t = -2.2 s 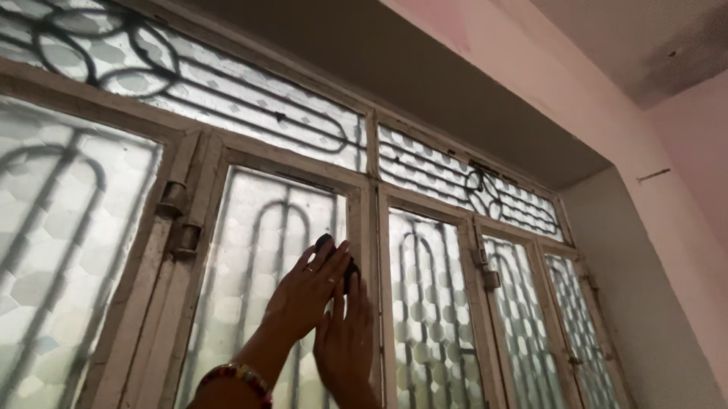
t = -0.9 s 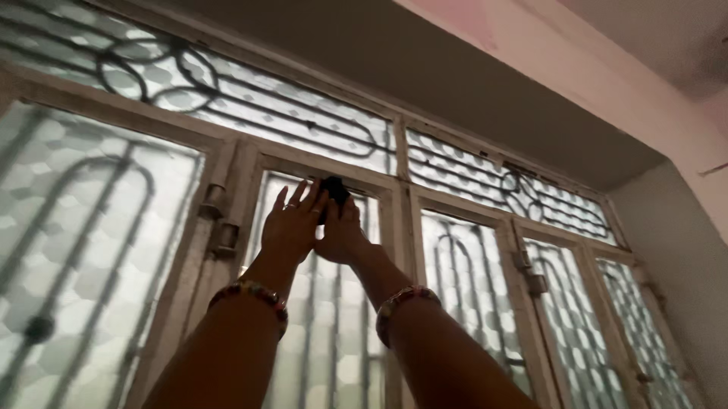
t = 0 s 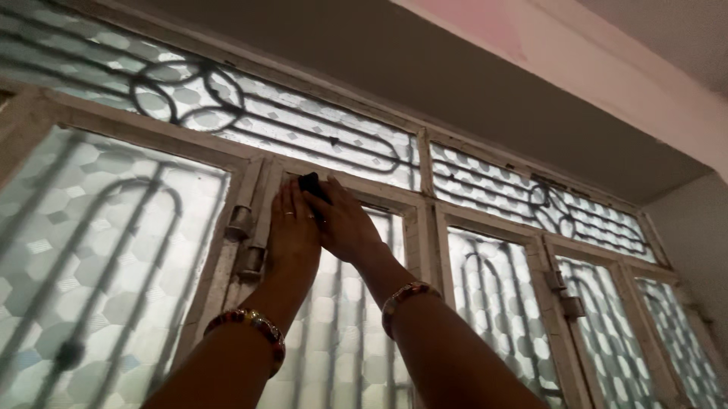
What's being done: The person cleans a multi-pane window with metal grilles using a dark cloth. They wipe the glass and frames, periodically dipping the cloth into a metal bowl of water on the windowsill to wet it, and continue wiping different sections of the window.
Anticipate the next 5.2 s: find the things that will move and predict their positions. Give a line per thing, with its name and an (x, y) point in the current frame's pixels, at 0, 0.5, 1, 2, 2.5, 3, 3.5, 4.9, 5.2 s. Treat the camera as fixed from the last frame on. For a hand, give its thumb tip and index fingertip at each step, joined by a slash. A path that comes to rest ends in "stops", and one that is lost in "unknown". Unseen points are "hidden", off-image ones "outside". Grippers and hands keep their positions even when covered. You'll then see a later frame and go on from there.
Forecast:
dark cloth: (312, 187) (320, 186) (350, 192) (391, 210) (384, 225) (341, 224) (306, 221) (398, 256) (402, 271)
left hand: (306, 236)/(303, 194) (322, 227)/(316, 189) (353, 231)/(347, 195) (380, 241)/(383, 212) (358, 264)/(372, 231) (320, 267)/(323, 227) (275, 311)/(285, 259) (369, 308)/(382, 263) (365, 319)/(380, 277)
right hand: (312, 220)/(306, 190) (330, 220)/(319, 190) (360, 228)/(350, 196) (390, 246)/(390, 213) (354, 270)/(378, 227) (321, 274)/(325, 229) (297, 281)/(286, 230) (378, 300)/(390, 261) (373, 318)/(390, 276)

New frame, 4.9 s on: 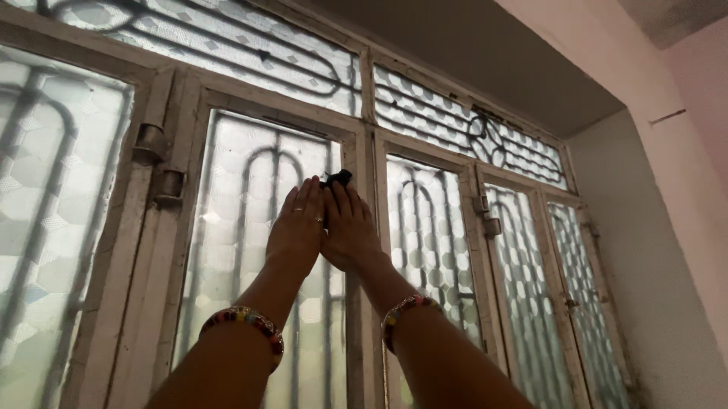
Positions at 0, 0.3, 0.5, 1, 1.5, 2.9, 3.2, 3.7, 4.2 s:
dark cloth: (337, 182) (341, 196) (326, 210) (272, 210) (228, 219) (327, 226) (339, 239) (344, 266) (311, 289)
left hand: (310, 233)/(322, 189) (305, 242)/(319, 203) (295, 249)/(307, 208) (245, 265)/(245, 220) (222, 292)/(209, 249) (303, 275)/(310, 227) (312, 278)/(320, 238) (307, 308)/(319, 266) (257, 331)/(284, 285)
right hand: (317, 225)/(329, 187) (313, 241)/(330, 202) (299, 255)/(314, 211) (256, 268)/(257, 218) (224, 288)/(213, 230) (306, 270)/(318, 229) (312, 279)/(330, 241) (308, 301)/(334, 267) (267, 324)/(299, 285)

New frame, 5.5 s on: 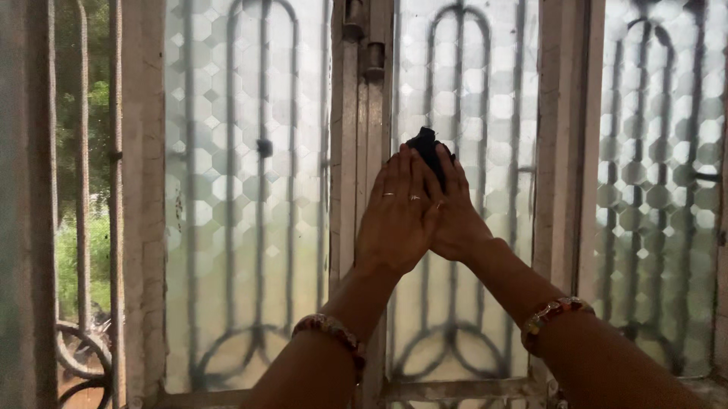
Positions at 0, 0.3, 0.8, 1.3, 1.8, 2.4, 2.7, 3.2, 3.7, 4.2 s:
dark cloth: (427, 153) (421, 170) (449, 189) (490, 179) (521, 188) (514, 226) (499, 232) (460, 235) (435, 239) (426, 257)
left hand: (436, 204)/(413, 158) (439, 220)/(412, 174) (483, 230)/(448, 194) (511, 232)/(487, 184) (526, 242)/(519, 192) (497, 266)/(509, 220) (479, 272)/(478, 245) (433, 274)/(446, 237) (434, 289)/(425, 236) (457, 305)/(417, 267)
right hand: (407, 211)/(404, 162) (410, 229)/(400, 181) (447, 247)/(428, 201) (474, 236)/(472, 187) (479, 241)/(507, 189) (442, 258)/(492, 220) (427, 259)/(478, 223) (394, 267)/(431, 228) (396, 290)/(410, 239) (422, 318)/(403, 270)

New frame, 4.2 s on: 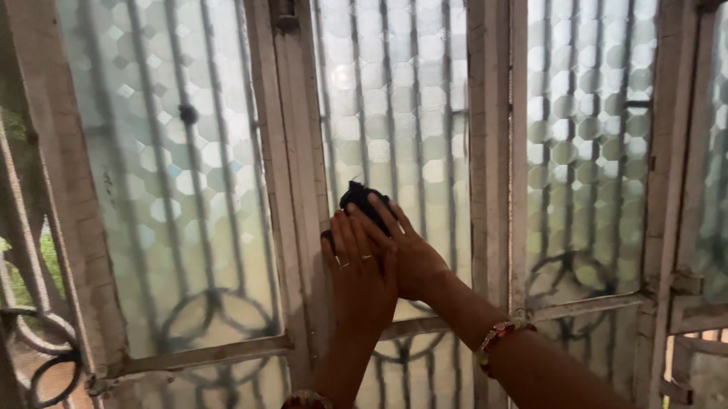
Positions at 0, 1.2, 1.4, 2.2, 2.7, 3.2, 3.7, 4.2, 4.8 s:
dark cloth: (362, 208) (434, 201) (453, 203) (462, 252) (445, 267) (402, 271) (370, 272) (363, 298) (417, 295)
left hand: (392, 249)/(353, 218) (457, 251)/(432, 211) (472, 254)/(448, 205) (448, 297)/(466, 258) (422, 305)/(443, 264) (382, 301)/(396, 264) (366, 317)/(363, 264) (389, 352)/(361, 304) (458, 346)/(418, 301)
right hand: (365, 265)/(341, 222) (430, 258)/(422, 207) (435, 259)/(437, 206) (393, 287)/(447, 246) (371, 291)/(427, 263) (321, 297)/(367, 259) (317, 323)/(334, 277) (354, 356)/(347, 307) (421, 350)/(406, 306)

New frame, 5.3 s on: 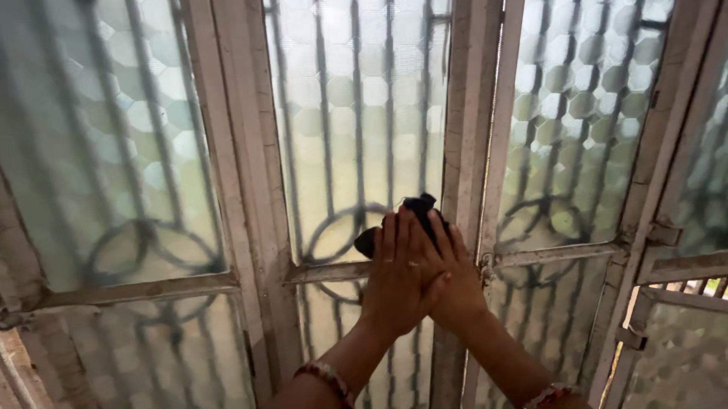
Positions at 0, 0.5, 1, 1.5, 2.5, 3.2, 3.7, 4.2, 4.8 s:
dark cloth: (412, 220) (426, 132) (424, 128) (417, 203) (413, 76) (400, 205) (375, 213) (351, 64) (337, 105)
left hand: (447, 274)/(414, 219) (448, 189)/(435, 126) (443, 186)/(436, 125) (431, 259)/(424, 202) (433, 135)/(423, 76) (414, 256)/(406, 199) (397, 266)/(387, 219) (369, 127)/(356, 71) (363, 154)/(335, 92)
right hand: (409, 274)/(400, 228) (412, 192)/(417, 138) (396, 184)/(423, 130) (386, 252)/(405, 207) (384, 148)/(404, 85) (370, 258)/(393, 203) (363, 262)/(370, 214) (333, 141)/(341, 74) (328, 172)/(330, 106)

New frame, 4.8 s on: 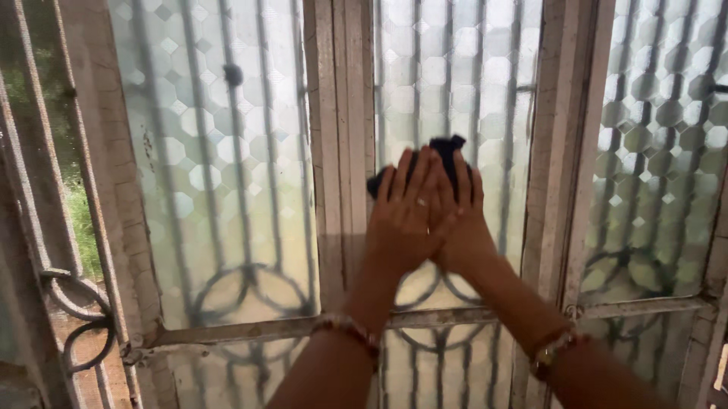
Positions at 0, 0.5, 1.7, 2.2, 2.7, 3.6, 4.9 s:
dark cloth: (430, 165) (426, 274) (418, 110) (434, 47) (465, 14) (512, 69) (519, 27)
left hand: (457, 210)/(434, 155) (447, 322)/(424, 267) (465, 148)/(426, 98) (479, 90)/(449, 33) (503, 63)/(477, 1) (530, 123)/(518, 77) (502, 57)/(514, 8)
right hand: (413, 224)/(421, 164) (412, 325)/(409, 280) (428, 172)/(421, 115) (438, 113)/(439, 51) (451, 83)/(464, 21) (476, 130)/(507, 71) (467, 78)/(516, 10)

